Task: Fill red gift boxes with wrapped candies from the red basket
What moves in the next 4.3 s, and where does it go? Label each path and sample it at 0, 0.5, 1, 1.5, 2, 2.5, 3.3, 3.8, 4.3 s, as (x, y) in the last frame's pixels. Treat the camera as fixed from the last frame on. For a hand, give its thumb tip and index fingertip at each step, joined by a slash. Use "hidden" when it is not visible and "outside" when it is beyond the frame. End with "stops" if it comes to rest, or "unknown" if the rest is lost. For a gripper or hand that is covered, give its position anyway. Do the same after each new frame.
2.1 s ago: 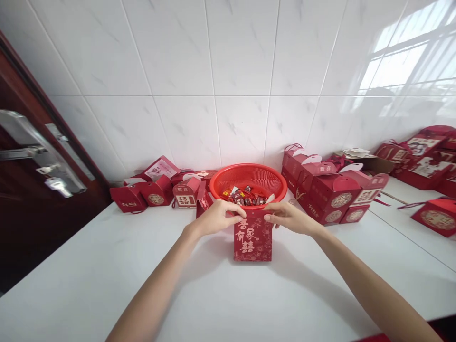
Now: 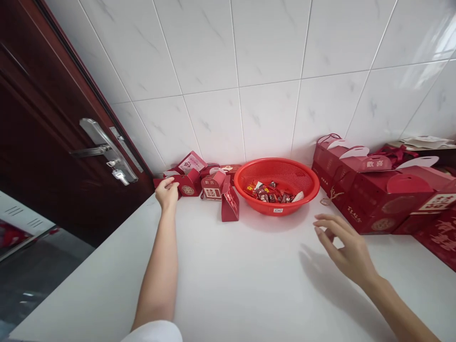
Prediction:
small red gift box with round gold emblem: (188, 184) (193, 183) (221, 232) (299, 252) (294, 246) (287, 244) (286, 247) (282, 237) (280, 235)
left hand: (176, 182)/(174, 177) (186, 183)/(189, 178) (201, 202)/(202, 196) (296, 250)/(301, 253) (294, 228)/(294, 233) (277, 236)/(284, 220) (267, 251)/(281, 209) (266, 245)/(275, 208) (262, 228)/(269, 210)
right hand: (320, 228)/(316, 230) (305, 240)/(300, 245) (301, 243)/(297, 249) (314, 228)/(304, 227) (314, 254)/(299, 238) (308, 235)/(312, 241) (312, 265)/(299, 225) (301, 244)/(295, 214) (316, 229)/(307, 212)

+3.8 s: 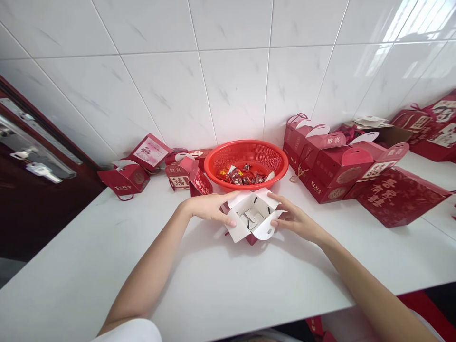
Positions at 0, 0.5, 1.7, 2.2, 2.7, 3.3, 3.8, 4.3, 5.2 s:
handful of red wrapped candies: hidden hidden hidden (257, 160) (262, 157) (266, 154) stops
left hand: (237, 228)/(247, 191) (231, 213)/(240, 194) (258, 176)/(255, 175) (261, 154)/(259, 161) (256, 153)/(257, 160) (252, 177)/(255, 167) (254, 167)/(254, 159) (258, 158)/(257, 149) (256, 161)/(260, 149)
right hand: (270, 222)/(265, 195) (283, 206)/(276, 191) (255, 163)/(256, 160) (256, 157)/(257, 155) (259, 157)/(262, 153) (263, 148)/(267, 152) (264, 148)/(267, 151) (265, 146)/(267, 150) (266, 145)/(268, 147)

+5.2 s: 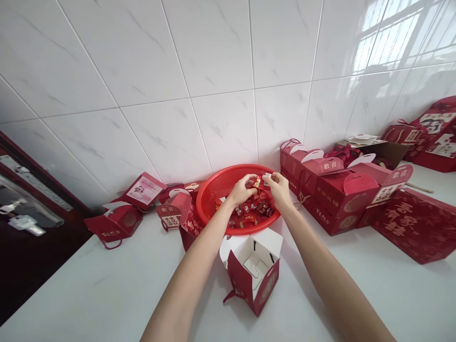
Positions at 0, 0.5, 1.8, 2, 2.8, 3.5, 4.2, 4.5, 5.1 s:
left hand: (254, 191)/(258, 178) (257, 207)/(260, 207) (260, 213)/(257, 209) (254, 185)/(256, 187) (260, 180)/(258, 181) (234, 197)/(232, 195) (247, 191)/(244, 186) (235, 197)/(235, 194) (239, 194)/(235, 195)

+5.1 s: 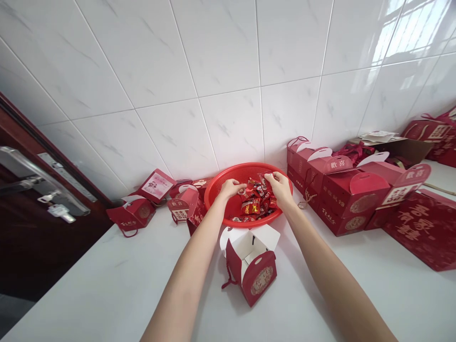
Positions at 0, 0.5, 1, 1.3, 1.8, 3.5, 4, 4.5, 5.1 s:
left hand: (244, 190)/(240, 191) (252, 217)/(249, 212) unknown

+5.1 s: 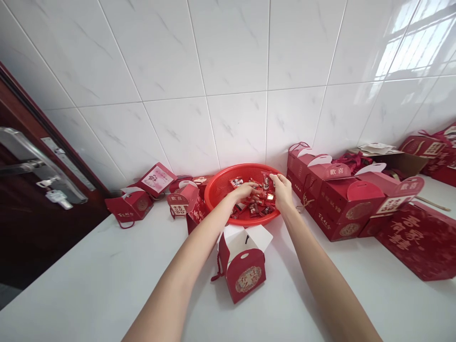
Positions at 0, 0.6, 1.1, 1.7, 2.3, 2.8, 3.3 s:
handful of red wrapped candies: (269, 183) (274, 182) (271, 182) (270, 180) (270, 181) (271, 181) (268, 174)
left hand: (259, 196)/(264, 189) (266, 196)/(273, 195) unknown
right hand: (268, 173)/(273, 180) (276, 172)/(278, 179) (273, 171)/(276, 177) (272, 172)/(275, 177) (272, 172)/(275, 177) (271, 170)/(273, 175) (268, 161)/(270, 166)

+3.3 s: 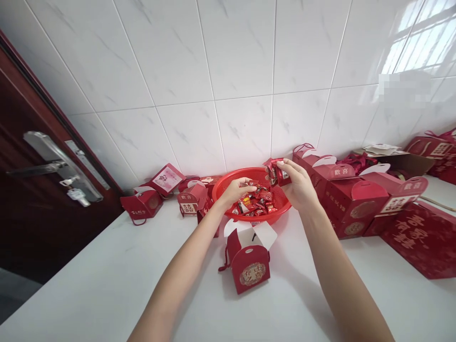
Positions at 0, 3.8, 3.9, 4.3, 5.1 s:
handful of red wrapped candies: (276, 173) (302, 165) (301, 166) (301, 166) (280, 183)
right hand: (276, 161)/(277, 166) (302, 156)/(310, 166) (302, 156)/(312, 167) (301, 156)/(308, 167) (273, 176)/(278, 183)

